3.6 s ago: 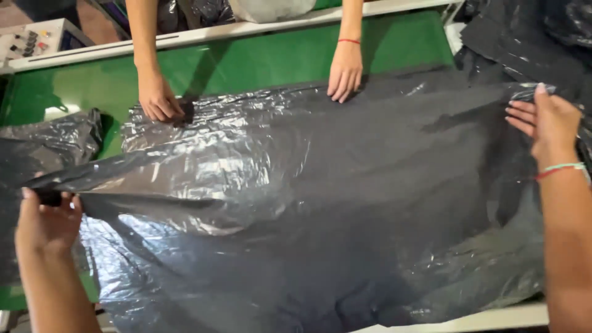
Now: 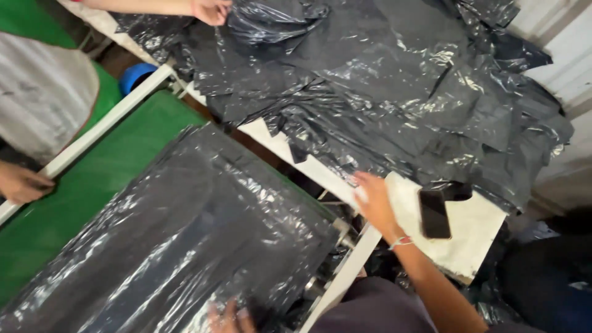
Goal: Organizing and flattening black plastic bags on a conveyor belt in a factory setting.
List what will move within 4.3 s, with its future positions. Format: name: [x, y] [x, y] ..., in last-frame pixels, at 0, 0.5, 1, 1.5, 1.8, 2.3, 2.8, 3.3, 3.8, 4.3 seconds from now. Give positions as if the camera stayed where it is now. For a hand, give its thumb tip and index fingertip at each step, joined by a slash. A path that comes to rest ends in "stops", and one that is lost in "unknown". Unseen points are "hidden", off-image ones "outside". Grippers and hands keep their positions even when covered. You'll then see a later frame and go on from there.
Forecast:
black plastic bag: [379, 56] [373, 48] [392, 29] [431, 39] [461, 73] [520, 46] [543, 66] [532, 81] [539, 95] [531, 91]
left hand: [259, 299]/[252, 289] [314, 244]/[319, 233] [352, 213]/[355, 199] [417, 104]/[434, 76] [389, 102]/[396, 92] [371, 63]/[377, 48] outside [583, 132]/outside [586, 155]/[590, 161] [574, 170]/[582, 170]
right hand: [353, 190]/[350, 178] [412, 103]/[415, 111] [457, 48]/[457, 72] [497, 93]/[524, 124] outside/[579, 136] outside outside outside outside outside

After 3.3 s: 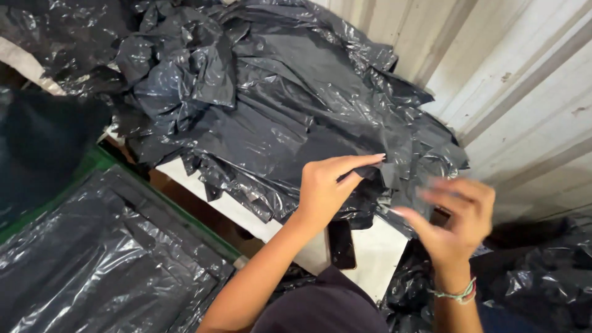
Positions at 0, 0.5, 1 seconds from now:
black plastic bag: [310, 125] [305, 138] [297, 135]
left hand: [368, 167]/[381, 161] [359, 188]/[362, 194] [357, 202]/[360, 202]
right hand: [401, 205]/[424, 191] [392, 185]/[381, 181] [394, 173]/[386, 171]

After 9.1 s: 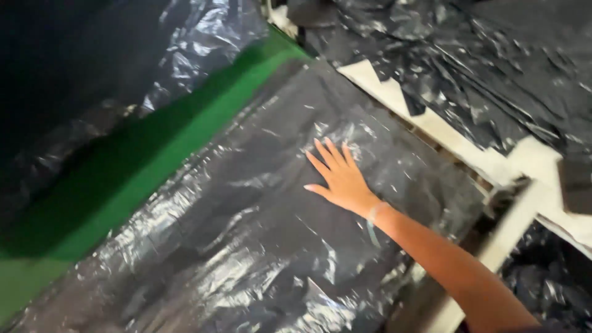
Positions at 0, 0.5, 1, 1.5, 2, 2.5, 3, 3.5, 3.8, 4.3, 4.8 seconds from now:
black plastic bag: [250, 231] [319, 252] [319, 252] hidden hidden hidden hidden hidden hidden hidden hidden
stack of black plastic bags: [250, 236] [250, 236] [250, 236] [250, 236] [250, 236] [250, 236] [250, 236] [250, 236] [250, 236] [255, 274] [259, 274]
right hand: [306, 187]/[307, 153] [463, 286]/[451, 275] [520, 219]/[511, 215] [521, 208]/[516, 206] [500, 209]/[494, 199] [476, 204]/[472, 202] [486, 209]/[480, 198] [481, 205]/[479, 207] [485, 214]/[482, 213] [498, 221]/[488, 206] [482, 206]/[481, 205]

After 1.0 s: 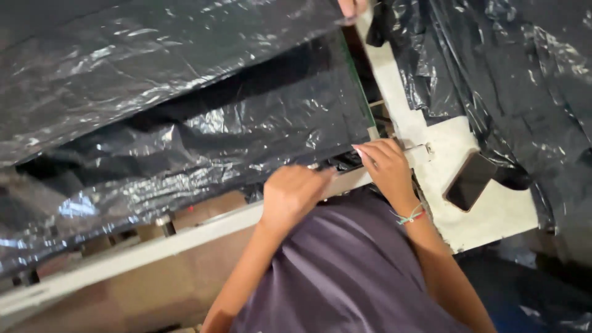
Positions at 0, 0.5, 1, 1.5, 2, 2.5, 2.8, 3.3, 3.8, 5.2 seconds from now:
stack of black plastic bags: [176, 162] [176, 162] [176, 162] [176, 162] [176, 162] [176, 162] [176, 162] [187, 131] [193, 128] [163, 121]
left hand: [327, 183]/[330, 177] [337, 128]/[344, 130] [332, 130]/[340, 97] [298, 138]/[308, 128] [267, 147]/[277, 129] [166, 168]/[175, 152] [176, 191]/[156, 146] [315, 110]/[313, 104] [343, 147]/[337, 132] [314, 136]/[328, 128]
right hand: [359, 151]/[353, 145] [371, 147]/[367, 142] [356, 142]/[354, 129] [341, 128]/[337, 124] [347, 137]/[344, 122] [343, 131]/[341, 131] [339, 137]/[338, 136] [348, 150]/[345, 131] [346, 135]/[347, 133] [347, 128]/[340, 124]

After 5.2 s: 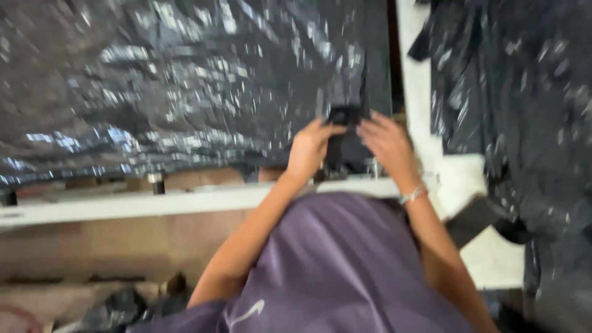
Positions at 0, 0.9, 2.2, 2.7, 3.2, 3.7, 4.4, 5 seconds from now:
stack of black plastic bags: [180, 79] [180, 66] [199, 90] [196, 93] [198, 93] [201, 94] [200, 99] [201, 100]
left hand: [327, 135]/[344, 132] [337, 112]/[330, 111] [320, 114]/[323, 90] [322, 131]/[348, 127] [353, 140]/[348, 123] [327, 126]/[338, 109] [326, 117]/[320, 93] [330, 122]/[334, 103]
right hand: [363, 137]/[357, 130] [389, 131]/[387, 123] [370, 143]/[380, 118] [371, 153]/[360, 142] [365, 125]/[367, 124] [377, 150]/[366, 139] [373, 112]/[380, 104] [381, 130]/[379, 126]

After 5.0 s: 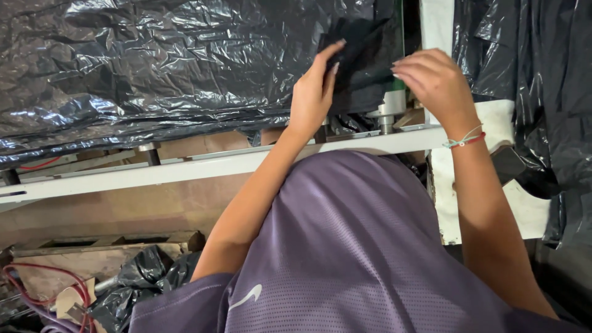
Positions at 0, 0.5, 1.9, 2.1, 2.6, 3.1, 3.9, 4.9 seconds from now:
left hand: [335, 70]/[339, 45] [356, 63]/[351, 45] [314, 36]/[309, 40] [313, 40]/[309, 39] [373, 93]/[361, 58] [298, 41]/[296, 39] [341, 79]/[353, 59] [318, 47]/[315, 57]
right hand: [396, 76]/[394, 70] [369, 37]/[378, 41] [370, 119]/[372, 92] [372, 107]/[375, 98] [369, 64]/[372, 72] [371, 109]/[371, 87] [369, 64]/[376, 65] [385, 73]/[379, 64]

